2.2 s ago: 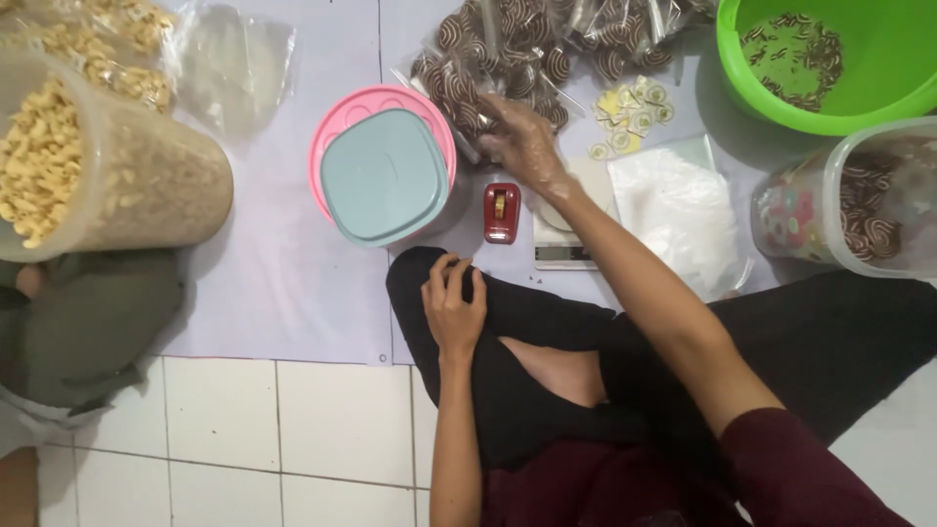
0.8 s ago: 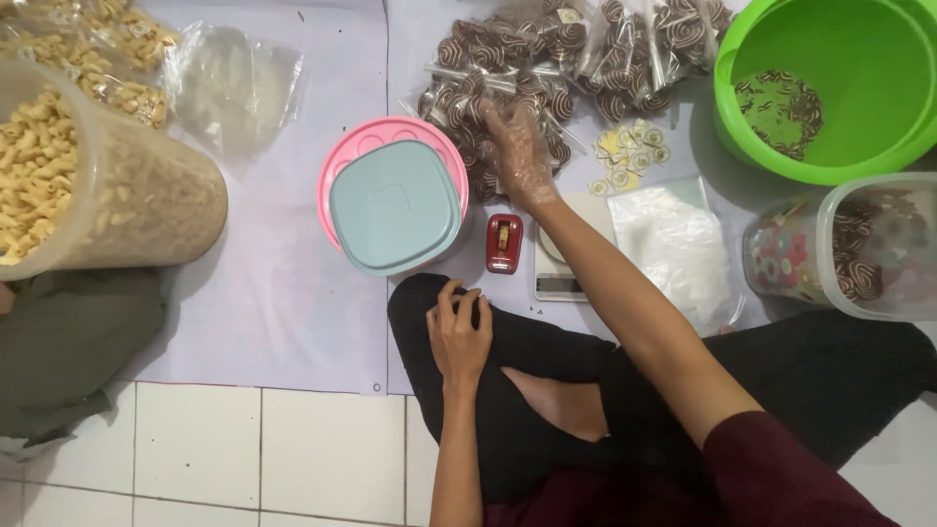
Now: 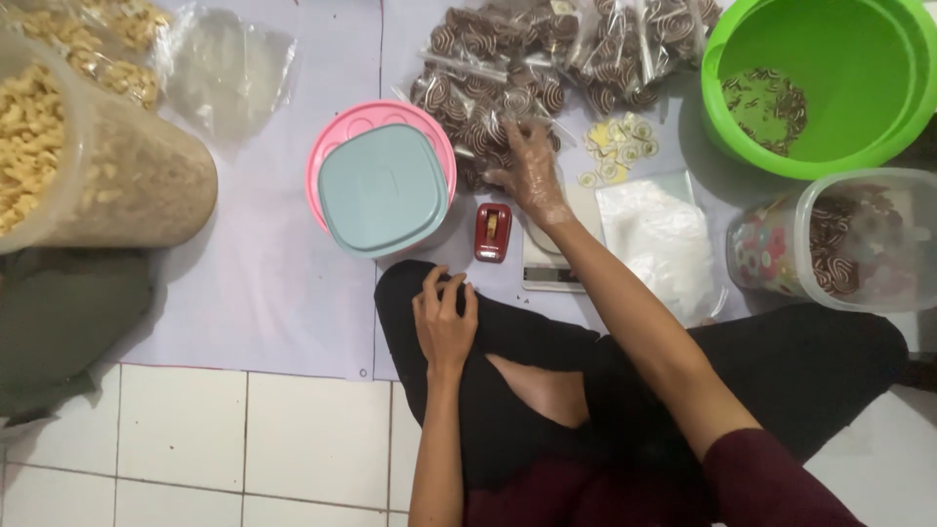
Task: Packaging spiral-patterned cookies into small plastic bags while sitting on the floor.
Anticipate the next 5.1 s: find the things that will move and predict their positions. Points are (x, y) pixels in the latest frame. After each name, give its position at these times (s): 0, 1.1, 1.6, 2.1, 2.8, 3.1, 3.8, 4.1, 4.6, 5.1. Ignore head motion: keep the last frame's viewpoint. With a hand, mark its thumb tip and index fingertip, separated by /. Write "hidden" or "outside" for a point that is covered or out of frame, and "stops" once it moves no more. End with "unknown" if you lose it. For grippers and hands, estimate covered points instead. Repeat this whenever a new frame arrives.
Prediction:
clear plastic bag: hidden hidden hidden (687, 235) (687, 235) (688, 238) (649, 217) (625, 218) (653, 287) (631, 288)
left hand: (468, 284)/(462, 278) (462, 276)/(462, 271) (475, 281)/(468, 271) (547, 296)/(541, 275) (679, 294)/(672, 285) (671, 262)/(676, 266) (604, 216)/(629, 213) (574, 218)/(598, 210) (474, 283)/(492, 269) (623, 350)/(567, 279)
right hand: (487, 175)/(500, 119) (541, 77)/(567, 30) (565, 158)/(567, 141) (671, 272)/(661, 261) (682, 259)/(673, 239) (710, 220)/(706, 205) (684, 288)/(678, 287) (651, 279)/(658, 251) (614, 285)/(613, 267) (573, 292)/(588, 281)

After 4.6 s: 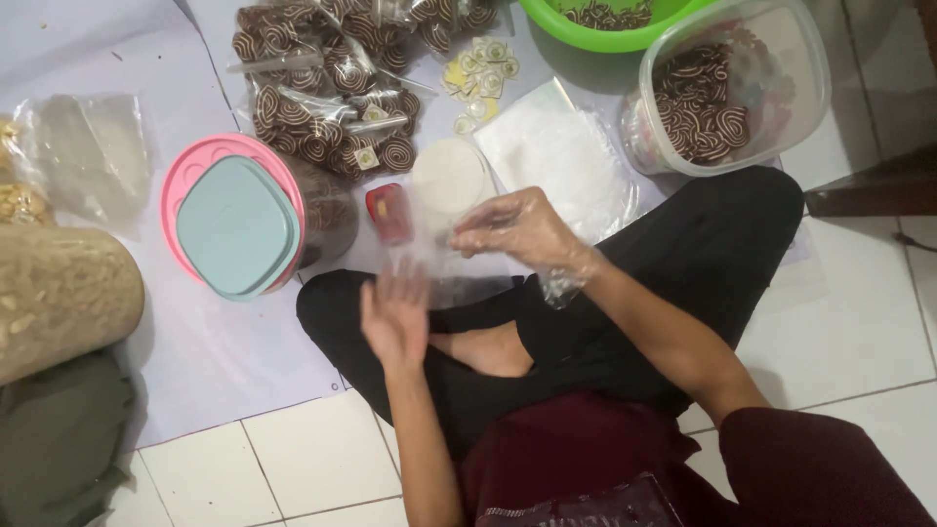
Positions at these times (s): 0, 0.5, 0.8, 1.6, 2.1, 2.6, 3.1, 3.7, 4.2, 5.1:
clear plastic bag: (457, 249) (463, 247) (452, 262) (462, 268) (447, 270) (438, 238) (460, 210) (432, 206) (431, 209) (482, 178)
left hand: (367, 280)/(386, 258) (515, 296)/(428, 251) (431, 274)/(428, 245) (424, 248)/(423, 249) (428, 245)/(409, 259) (456, 244)/(434, 262) (447, 247)/(437, 242) (425, 228)/(429, 247) (473, 241)/(478, 258) (558, 281)/(529, 280)
right hand: (453, 248)/(451, 229) (436, 263)/(449, 246) (450, 242)/(441, 222) (451, 253)/(452, 193) (453, 246)/(456, 197) (447, 236)/(450, 213) (455, 248)/(450, 227) (454, 247)/(437, 241) (466, 232)/(427, 180) (497, 196)/(474, 153)

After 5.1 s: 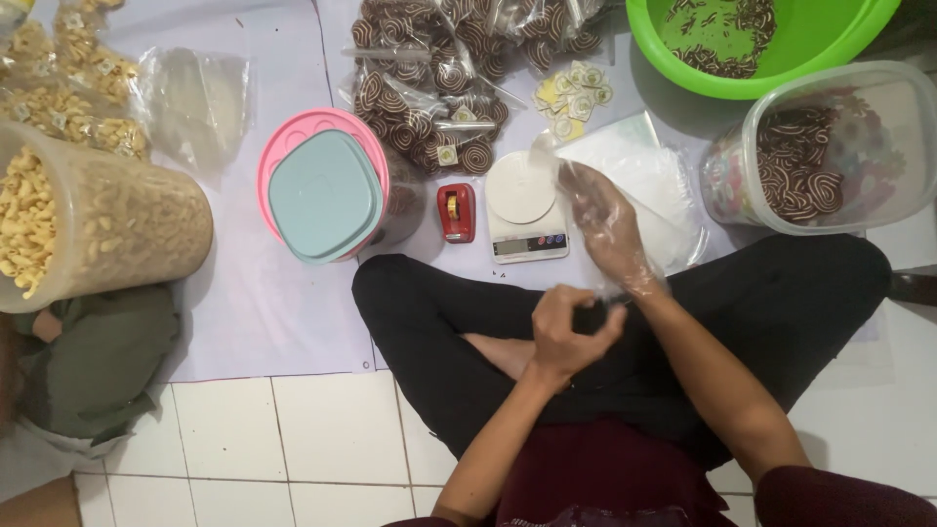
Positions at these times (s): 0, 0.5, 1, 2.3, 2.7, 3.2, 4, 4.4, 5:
clear plastic bag: (583, 190) (536, 262) (507, 254) (535, 259) (524, 257) (513, 219) (537, 202) (555, 225) (524, 211)
handful of spiral cookies: hidden hidden hidden hidden hidden (784, 170) (608, 224) (555, 206) (522, 193)
left hand: (624, 306)/(595, 298) (502, 254)/(511, 202) (456, 235)/(471, 199) (480, 242)/(506, 215) (476, 238)/(503, 212) (461, 210)/(499, 186) (463, 185)/(507, 156) (525, 219)/(524, 172) (479, 219)/(493, 163)
right hand: (587, 211)/(566, 167) (536, 250)/(518, 217) (631, 272)/(605, 262) (743, 205)/(741, 178) (746, 204)/(747, 191) (765, 169)/(781, 162) (612, 236)/(600, 202) (564, 243)/(543, 216) (568, 242)/(530, 221)

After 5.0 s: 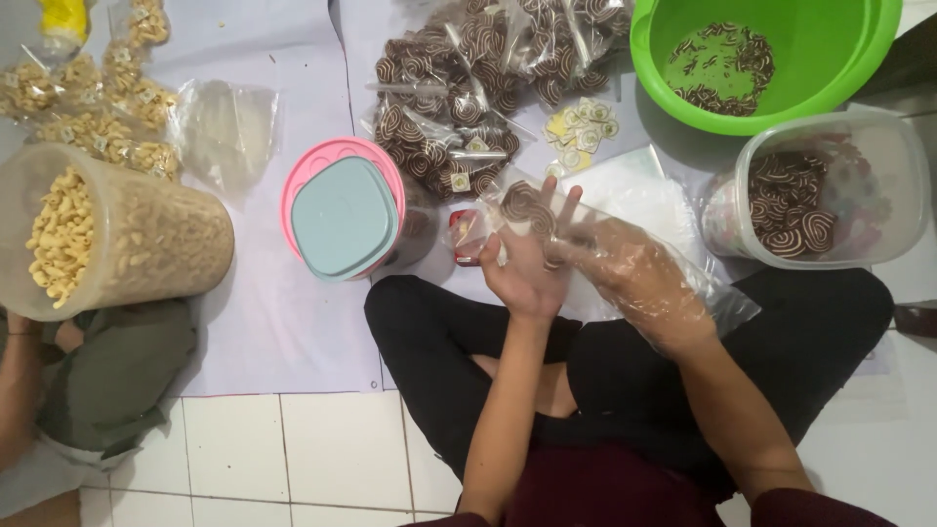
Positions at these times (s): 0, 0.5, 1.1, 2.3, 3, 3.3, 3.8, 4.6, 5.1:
clear plastic bag: (534, 231) (564, 239) (534, 253) (553, 256) (568, 246) (575, 246) (588, 242) (574, 238) (569, 231)
handful of spiral cookies: (533, 214) (547, 227) (530, 232) (546, 229) (561, 227) (553, 225) hidden hidden hidden
handful of spiral cookies: hidden hidden hidden hidden (770, 235) (607, 272) (573, 243) (549, 257) hidden
left hand: (491, 238)/(505, 186) (498, 236)/(523, 191) (475, 245)/(502, 215) (490, 237)/(530, 210) (512, 229)/(546, 203) (521, 243)/(529, 202) (545, 258)/(545, 207) (511, 240)/(535, 205) (515, 244)/(543, 215)
right hand: (576, 261)/(540, 240) (510, 239)/(547, 198) (752, 227)/(767, 174) (749, 218)/(740, 218) (757, 249)/(736, 209) (587, 280)/(581, 249) (571, 265)/(570, 237) (560, 280)/(545, 251) (558, 282)/(543, 256)

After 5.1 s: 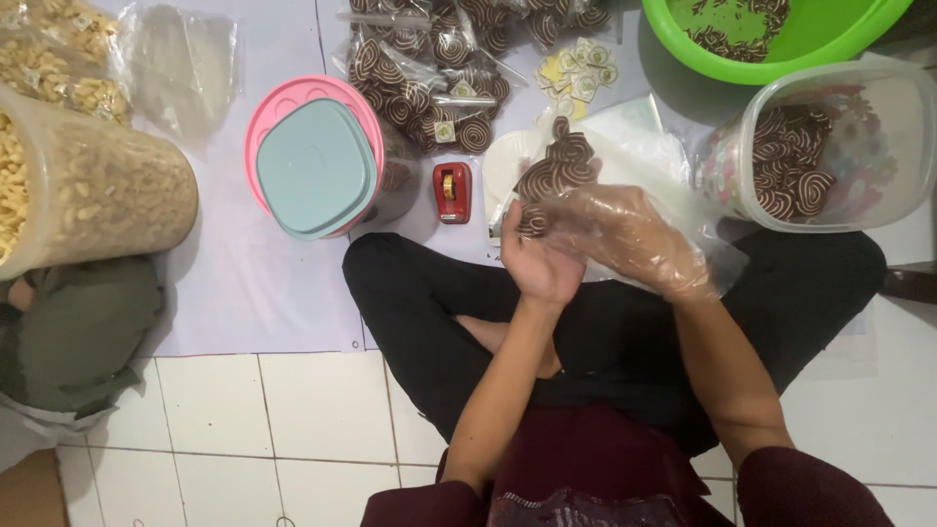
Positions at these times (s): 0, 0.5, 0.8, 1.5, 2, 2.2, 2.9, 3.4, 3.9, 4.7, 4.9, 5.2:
clear plastic bag: (568, 183) (554, 190) (541, 195) (529, 206) (525, 202) (527, 210) (551, 225) (549, 229) (530, 228) (533, 224) (530, 226) (547, 238)
handful of spiral cookies: hidden hidden hidden hidden (663, 250) (593, 249) (572, 260) hidden hidden hidden hidden hidden
handful of spiral cookies: hidden hidden hidden hidden hidden hidden hidden hidden hidden (735, 241) (656, 272) (582, 235)
left hand: (509, 197)/(539, 165) (512, 202)/(538, 172) (488, 200)/(528, 156) (468, 208)/(512, 166) (465, 215)/(510, 170) (471, 222)/(507, 179) (499, 235)/(533, 188) (498, 232)/(536, 191) (478, 234)/(514, 191) (478, 231)/(520, 188) (479, 232)/(518, 188) (501, 240)/(530, 202)
right hand: (556, 238)/(540, 209) (585, 214)/(546, 176) (708, 242)/(666, 225) (778, 176)/(776, 157) (677, 266)/(665, 239) (603, 268)/(603, 247) (597, 276)/(592, 269) (640, 280)/(636, 268) (786, 215)/(798, 200) (746, 280)/(732, 224) (679, 306)/(660, 257) (586, 271)/(576, 229)

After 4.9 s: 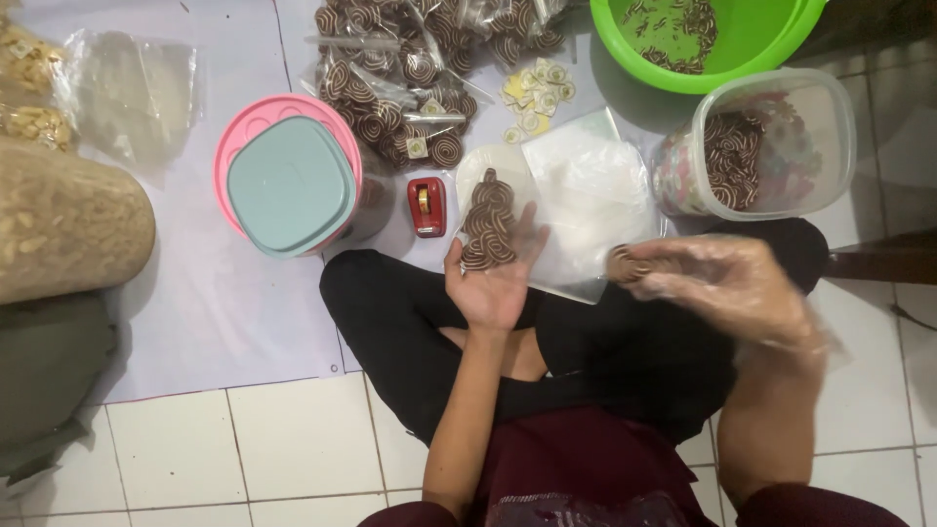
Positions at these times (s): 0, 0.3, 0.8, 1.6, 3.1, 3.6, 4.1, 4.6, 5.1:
clear plastic bag: (507, 231) (525, 241) (533, 244) (513, 247) (502, 247) (509, 225) (518, 235) (514, 234) (505, 234)
handful of spiral cookies: (630, 263) (559, 234) hidden hidden hidden hidden hidden hidden hidden
handful of spiral cookies: hidden hidden hidden hidden hidden (781, 154) (567, 251) hidden hidden
left hand: (458, 240)/(492, 196) (480, 247)/(504, 209) (487, 248)/(513, 212) (464, 254)/(497, 214) (455, 256)/(493, 216) (454, 234)/(495, 196) (472, 242)/(499, 203) (476, 248)/(501, 209) (461, 249)/(493, 206)
right hand: (653, 293)/(631, 249) (566, 267)/(553, 228) (585, 292)/(572, 265) (715, 167)/(732, 141) (751, 178)/(753, 170) (767, 159)/(763, 143) (549, 270)/(541, 233) (546, 247)/(540, 206) (776, 146)/(775, 131)

